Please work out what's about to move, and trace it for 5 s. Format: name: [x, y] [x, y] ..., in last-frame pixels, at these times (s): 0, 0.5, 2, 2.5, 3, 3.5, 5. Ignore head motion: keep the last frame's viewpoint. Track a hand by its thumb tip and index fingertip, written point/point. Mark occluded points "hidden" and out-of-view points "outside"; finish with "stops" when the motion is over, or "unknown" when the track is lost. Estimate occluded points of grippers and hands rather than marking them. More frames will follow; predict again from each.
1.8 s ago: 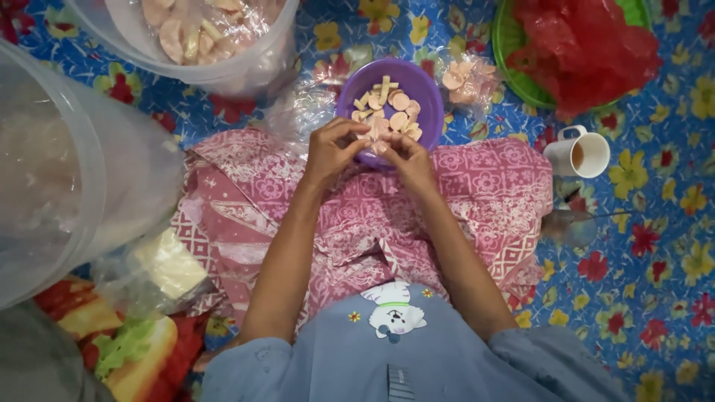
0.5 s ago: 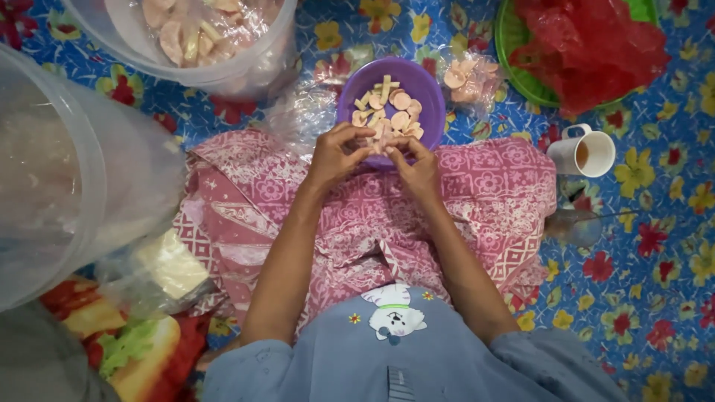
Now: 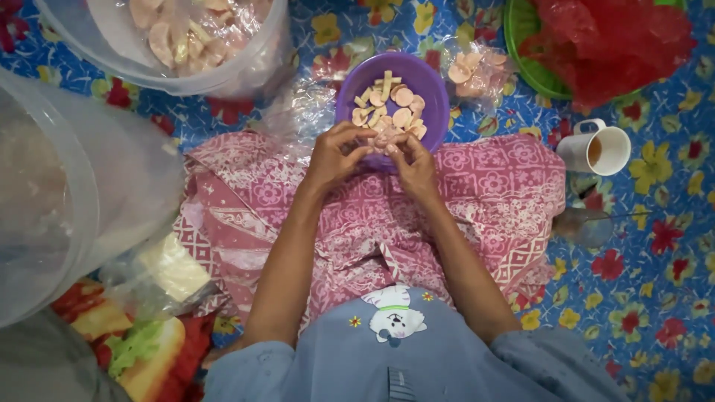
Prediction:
small clear plastic snack bag: [385, 138] [385, 143] [369, 135] [375, 135] [373, 142] [375, 157] [366, 128]
left hand: [372, 151]/[376, 136] [379, 162]/[379, 139] [360, 145]/[361, 130] [368, 141]/[366, 125] [372, 150]/[368, 131] [377, 170]/[379, 149] [361, 144]/[361, 122]
right hand: [386, 150]/[384, 146] [382, 155]/[376, 151] [403, 124]/[405, 115] [389, 138]/[393, 130] [383, 143]/[383, 135] [376, 166]/[383, 155] [399, 119]/[404, 104]

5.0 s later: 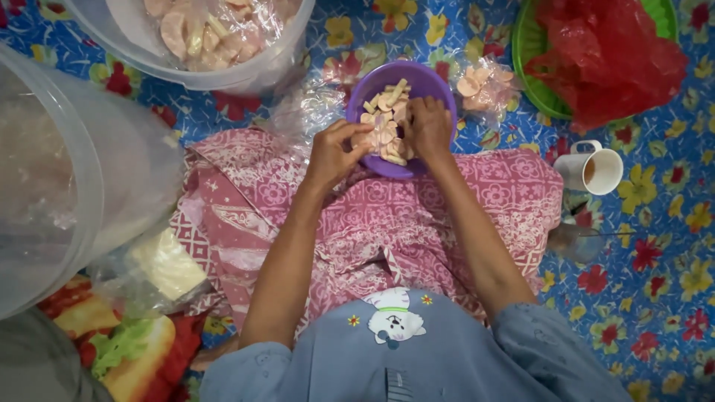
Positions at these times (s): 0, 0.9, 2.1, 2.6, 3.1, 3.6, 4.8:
small clear plastic snack bag: [378, 135] [388, 142] [380, 144] [374, 155] [374, 158] [378, 163] [481, 91]
left hand: [372, 150]/[374, 128] [375, 159]/[378, 139] [381, 155]/[382, 129] [380, 153]/[379, 132] [384, 152]/[383, 149] [382, 159]/[380, 155] [297, 144]/[299, 137]
right hand: [405, 126]/[412, 112] [401, 155]/[404, 146] [390, 162]/[400, 137] [387, 161]/[391, 138] [389, 160]/[393, 141] [387, 168]/[387, 161] [470, 147]/[484, 130]

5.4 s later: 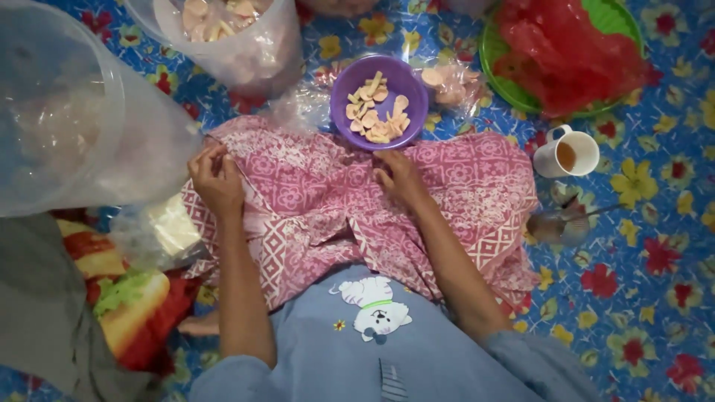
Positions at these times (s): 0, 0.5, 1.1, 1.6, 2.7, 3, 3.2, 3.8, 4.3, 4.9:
pile of empty clear plastic bags: [302, 107] [302, 107] [302, 107] [302, 107] [302, 107] [302, 107] [302, 107] [302, 107] [302, 107] [319, 90]
left hand: [226, 157]/[222, 149] [204, 156]/[212, 162] [176, 187]/[178, 180] [184, 234]/[187, 222] [114, 161]/[127, 151] [105, 157]/[123, 147] [115, 152]/[137, 141] [202, 119]/[195, 130] [254, 140]/[254, 138] [315, 130]/[303, 75]
right hand: [375, 175]/[372, 156] [375, 180]/[377, 157] [364, 196]/[361, 176] [368, 199]/[364, 180] [374, 209]/[362, 193] [353, 197]/[349, 180] [338, 192]/[335, 173] [357, 182]/[361, 170] [404, 163]/[409, 164] [384, 161]/[391, 159]

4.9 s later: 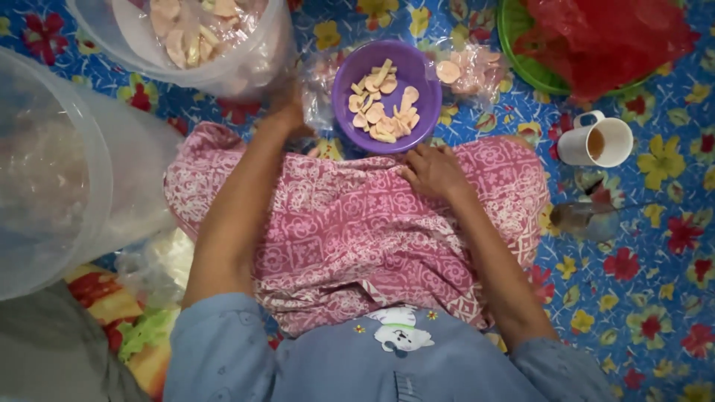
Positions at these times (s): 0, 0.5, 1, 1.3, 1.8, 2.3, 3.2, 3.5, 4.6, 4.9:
small clear plastic snack bag: hidden hidden hidden hidden hidden hidden [334, 72] [370, 104] [381, 126] [387, 112]
empty clear plastic bag: hidden hidden hidden hidden hidden hidden hidden [345, 121] [360, 142] [354, 131]
purple plastic bowl: [387, 97] [387, 97] [387, 87] [388, 88] [397, 86] stops
pile of empty clear plastic bags: [317, 94] [316, 80] [308, 79] stops
left hand: [317, 139]/[296, 76] [312, 103]/[299, 59] [359, 122]/[351, 106] [374, 142]/[369, 122] [381, 157]/[387, 152] [341, 108]/[320, 85] [313, 77]/[317, 77] [342, 94]/[345, 87] [363, 138]/[362, 131] [352, 123]/[351, 118]
right hand: [397, 171]/[404, 165] [425, 145]/[414, 143] [516, 132]/[518, 134] [542, 119]/[552, 119] [419, 133]/[421, 127] [374, 172]/[377, 164] [365, 163]/[365, 170] [400, 115]/[389, 108] [392, 117]/[394, 120] [408, 117]/[408, 120]

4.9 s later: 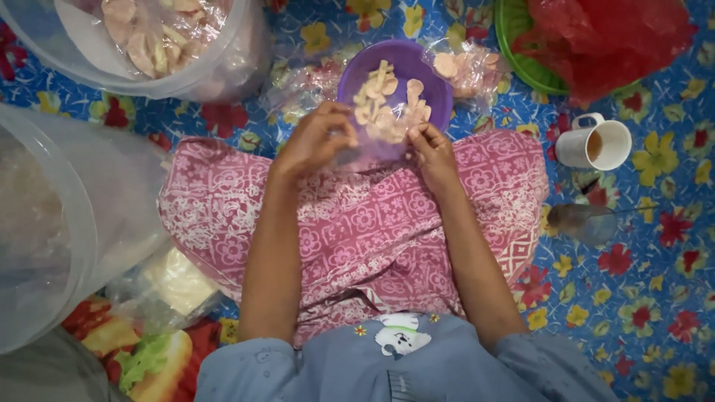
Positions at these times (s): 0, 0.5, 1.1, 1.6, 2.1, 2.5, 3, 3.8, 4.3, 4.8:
small clear plastic snack bag: [389, 132] [404, 127] [385, 148] [384, 148] [392, 137] [397, 127] [393, 147] [357, 115] [379, 127] [389, 126]
empty clear plastic bag: [355, 154] [302, 113] [302, 113] hidden hidden hidden hidden hidden hidden hidden
left hand: [353, 146]/[351, 141] [290, 111]/[267, 80] [382, 160]/[377, 153] [377, 156]/[367, 154] [368, 143]/[383, 131] [379, 139]/[387, 119] [387, 156]/[392, 132] [350, 121]/[345, 103] [369, 138]/[371, 121] [373, 140]/[382, 125]
right hand: [410, 136]/[411, 139] [408, 140]/[404, 143] [375, 163]/[377, 158] [392, 149]/[396, 143] [408, 145]/[401, 149] [412, 138]/[409, 141] [404, 156]/[396, 148] [410, 128]/[418, 124] stops

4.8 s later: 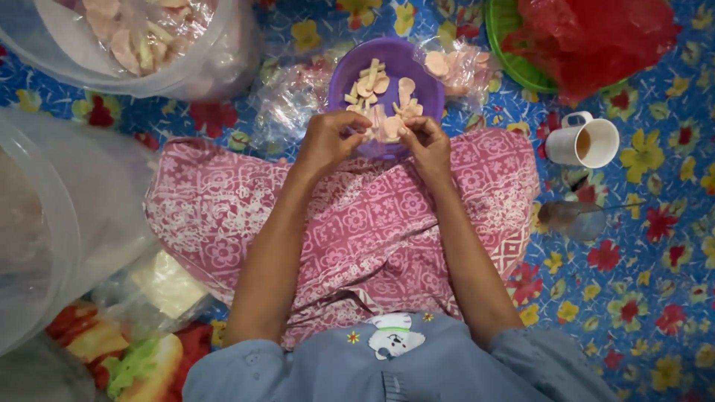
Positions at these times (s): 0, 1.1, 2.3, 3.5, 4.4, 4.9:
small clear plastic snack bag: [381, 127] [378, 133] [340, 120] [369, 119] [367, 136] [365, 136]
left hand: [365, 142]/[374, 127] [377, 141]/[385, 121] [327, 115]/[326, 101] [359, 123]/[365, 106] [360, 143]/[374, 120] [355, 145]/[359, 118]
right hand: [400, 128]/[406, 121] [386, 140]/[388, 119] [385, 110]/[382, 93] [384, 120]/[394, 114] [373, 149]/[382, 127] [376, 149]/[382, 123]

